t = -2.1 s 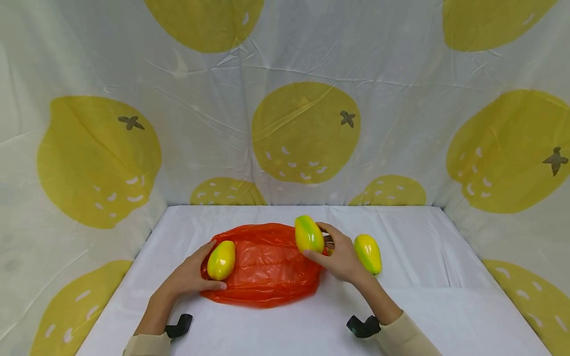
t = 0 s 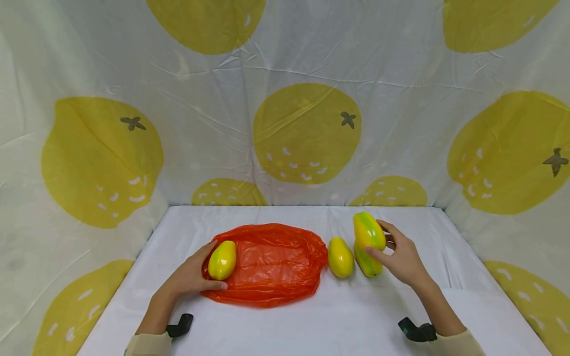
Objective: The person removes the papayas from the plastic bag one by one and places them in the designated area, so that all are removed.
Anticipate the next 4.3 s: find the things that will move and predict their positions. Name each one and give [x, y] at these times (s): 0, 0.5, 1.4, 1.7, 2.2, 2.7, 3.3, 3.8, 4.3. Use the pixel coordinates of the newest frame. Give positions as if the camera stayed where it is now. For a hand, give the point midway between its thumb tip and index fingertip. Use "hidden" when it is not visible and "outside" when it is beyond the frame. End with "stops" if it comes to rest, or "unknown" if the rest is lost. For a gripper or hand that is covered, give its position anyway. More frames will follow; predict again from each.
yellow papaya with green stripe: [370, 232] [380, 234] [393, 245] [395, 250] [393, 255] stops
right hand: [366, 235] [377, 236] [390, 247] [391, 252] [389, 256] [388, 257] [389, 257] [390, 254] [394, 245]

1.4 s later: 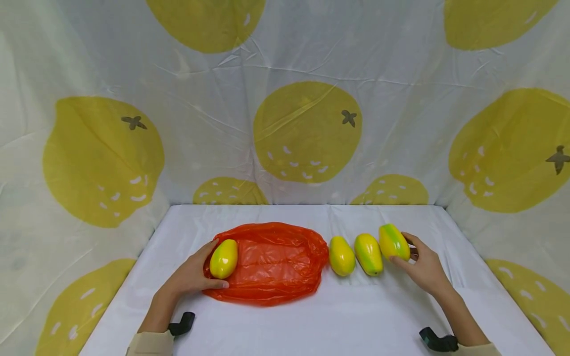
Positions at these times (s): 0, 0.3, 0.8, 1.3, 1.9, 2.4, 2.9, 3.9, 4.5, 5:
right hand: [391, 245] [392, 250] [390, 255] [389, 255] [390, 255] [391, 253] [395, 243] [352, 234] [314, 232] [297, 234]

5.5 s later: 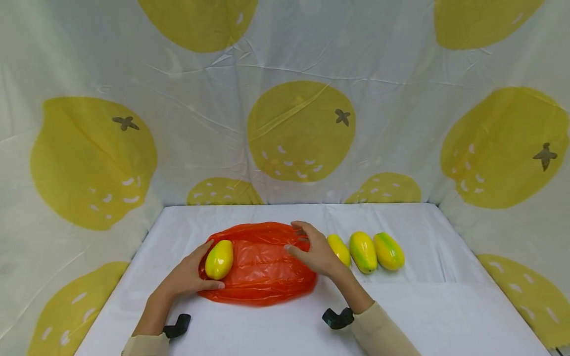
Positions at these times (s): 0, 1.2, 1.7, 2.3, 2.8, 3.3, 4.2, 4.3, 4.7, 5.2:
yellow papaya with faint green stripe: [219, 260] [219, 260] [219, 260] [219, 260] [219, 260] [220, 258] [226, 255] [227, 255] [232, 253] [238, 250]
right hand: [282, 236] [251, 247] [239, 254] [227, 256] [220, 258] [212, 261] [217, 260] [218, 259] [223, 257] [230, 253]

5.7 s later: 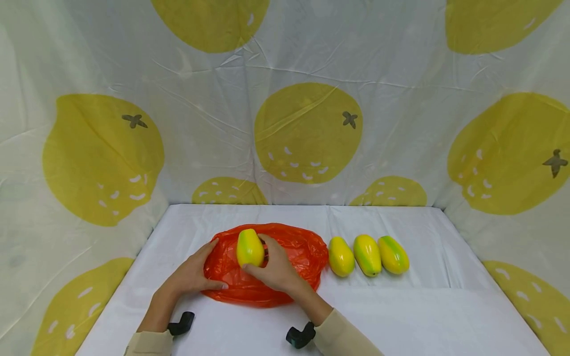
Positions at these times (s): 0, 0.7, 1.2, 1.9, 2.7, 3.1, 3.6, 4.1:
yellow papaya with faint green stripe: [250, 248] [268, 243] [281, 239] [296, 238] [315, 234] [324, 234] [346, 230] [364, 232]
right hand: [242, 251] [261, 245] [276, 241] [291, 240] [311, 236] [320, 236] [341, 232] [360, 233]

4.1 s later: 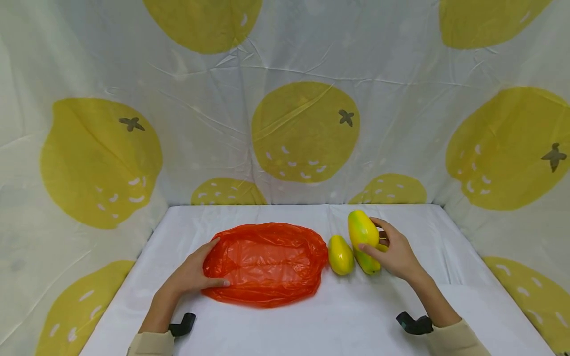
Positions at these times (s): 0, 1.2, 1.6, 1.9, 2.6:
yellow papaya with faint green stripe: [363, 230] [396, 230] [406, 232] [414, 236] [417, 245]
right hand: [359, 232] [394, 231] [404, 234] [411, 238] [416, 247]

